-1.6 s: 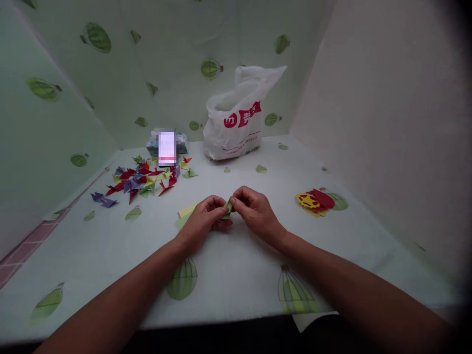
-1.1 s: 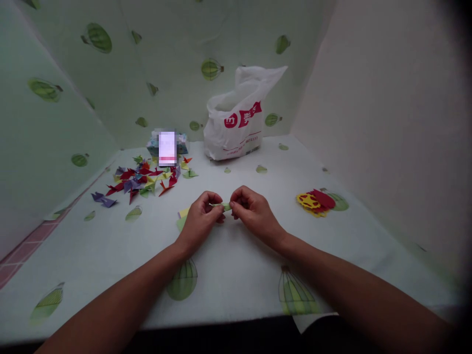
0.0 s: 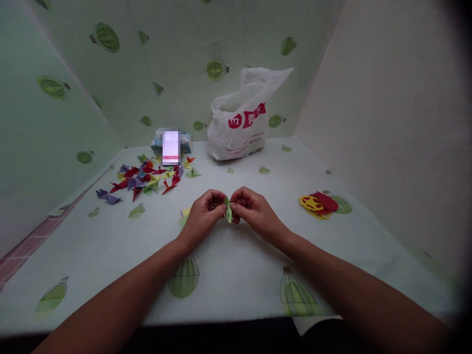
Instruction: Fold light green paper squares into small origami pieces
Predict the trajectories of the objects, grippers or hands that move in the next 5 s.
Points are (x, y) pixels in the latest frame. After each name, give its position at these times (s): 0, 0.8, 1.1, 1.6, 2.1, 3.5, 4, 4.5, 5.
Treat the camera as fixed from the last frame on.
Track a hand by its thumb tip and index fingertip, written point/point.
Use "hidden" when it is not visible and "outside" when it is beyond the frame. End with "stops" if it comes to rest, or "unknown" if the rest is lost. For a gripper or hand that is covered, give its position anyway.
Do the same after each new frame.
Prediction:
light green folded origami paper: (229, 211) (230, 199) (230, 198) (231, 198) (231, 198) (232, 203) (229, 209) (229, 208) (233, 202)
right hand: (230, 206)/(232, 204) (233, 198)/(236, 199) (230, 203)/(233, 201) (234, 203)/(235, 203) (238, 198)/(233, 199) (233, 200)/(237, 200) (229, 204)/(235, 207) stops

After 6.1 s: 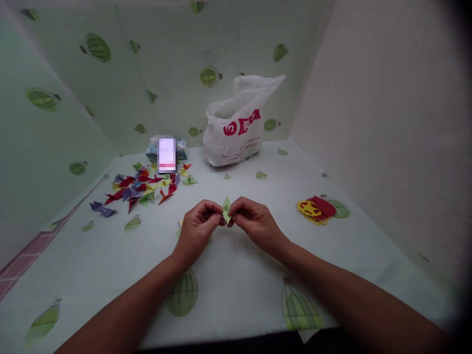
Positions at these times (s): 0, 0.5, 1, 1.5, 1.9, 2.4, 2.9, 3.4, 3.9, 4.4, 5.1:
left hand: (223, 214)/(221, 213) (227, 213)/(219, 210) (234, 218)/(231, 222) (233, 218)/(229, 229) (234, 217)/(229, 224) (225, 208)/(220, 222) (229, 211)/(226, 217) (228, 212)/(223, 222) (227, 211)/(222, 211) (226, 212)/(222, 217) (227, 212)/(221, 218)
right hand: (229, 216)/(231, 218) (229, 210)/(233, 215) (228, 212)/(234, 216) (235, 203)/(240, 214) (231, 207)/(236, 215) (230, 212)/(237, 220) (231, 206)/(238, 217) (228, 209)/(233, 219) stops

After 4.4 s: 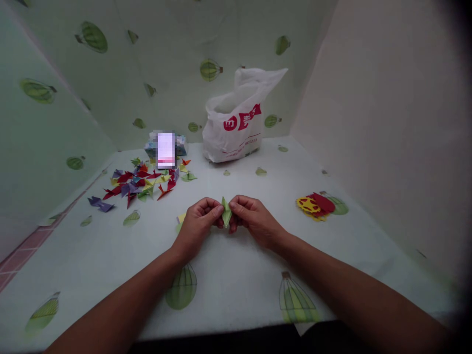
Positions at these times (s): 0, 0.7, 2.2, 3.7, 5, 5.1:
left hand: (225, 207)/(221, 213) (226, 207)/(220, 214) (234, 215)/(232, 214) (233, 213)/(229, 221) (226, 208)/(224, 213) (227, 210)/(225, 215)

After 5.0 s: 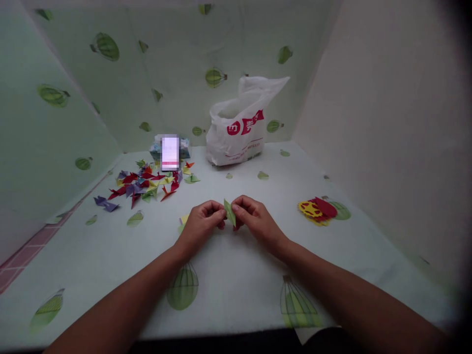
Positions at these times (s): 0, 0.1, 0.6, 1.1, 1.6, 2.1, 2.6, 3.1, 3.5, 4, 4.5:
light green folded origami paper: (229, 212) (232, 215) (229, 215) (228, 218) (227, 219) (228, 222) (229, 219) (231, 220) (234, 222) (233, 225) (233, 227)

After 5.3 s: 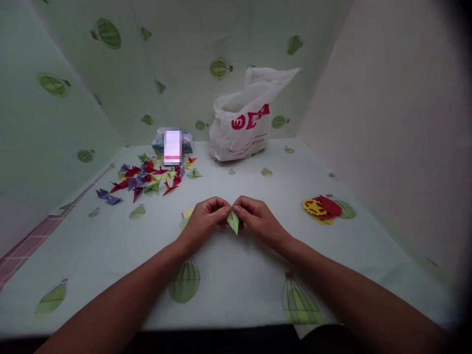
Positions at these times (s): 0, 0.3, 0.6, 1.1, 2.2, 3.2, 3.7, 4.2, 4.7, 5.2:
light green folded origami paper: (233, 220) (232, 222) (227, 217) (225, 211) (230, 202) (230, 207) (234, 215) (237, 210) stops
left hand: (234, 207)/(230, 212) (233, 206)/(231, 213) (229, 202)/(225, 208) (228, 200)/(222, 207) (232, 203)/(226, 212) (231, 203)/(225, 212) (237, 209)/(231, 217) (241, 217)/(231, 222) (238, 210)/(233, 222) (235, 209)/(230, 220)
right hand: (232, 208)/(236, 218) (231, 209)/(237, 219) (227, 212)/(235, 221) (224, 217)/(234, 224) (229, 210)/(236, 217) (232, 204)/(235, 217) (231, 205)/(239, 215) (238, 200)/(245, 212) (234, 203)/(238, 213) (240, 195)/(239, 206)

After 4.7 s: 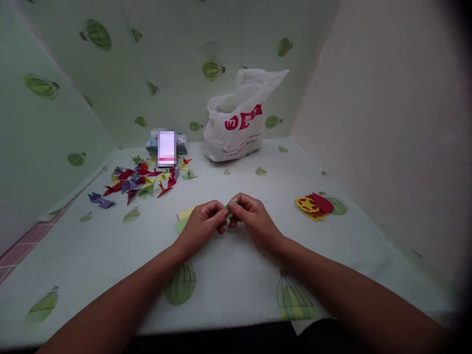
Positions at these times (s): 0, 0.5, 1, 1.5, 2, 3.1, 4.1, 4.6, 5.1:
left hand: (232, 209)/(228, 222) (230, 209)/(225, 220) (231, 212)/(226, 220) (232, 212)/(225, 221) (230, 210)/(222, 211) (222, 197)/(225, 213) (226, 206)/(225, 216) stops
right hand: (228, 203)/(232, 212) (234, 195)/(233, 206) (230, 200)/(233, 211) (231, 200)/(233, 214) (235, 194)/(236, 208) (234, 203)/(228, 205) (227, 204)/(231, 212) stops

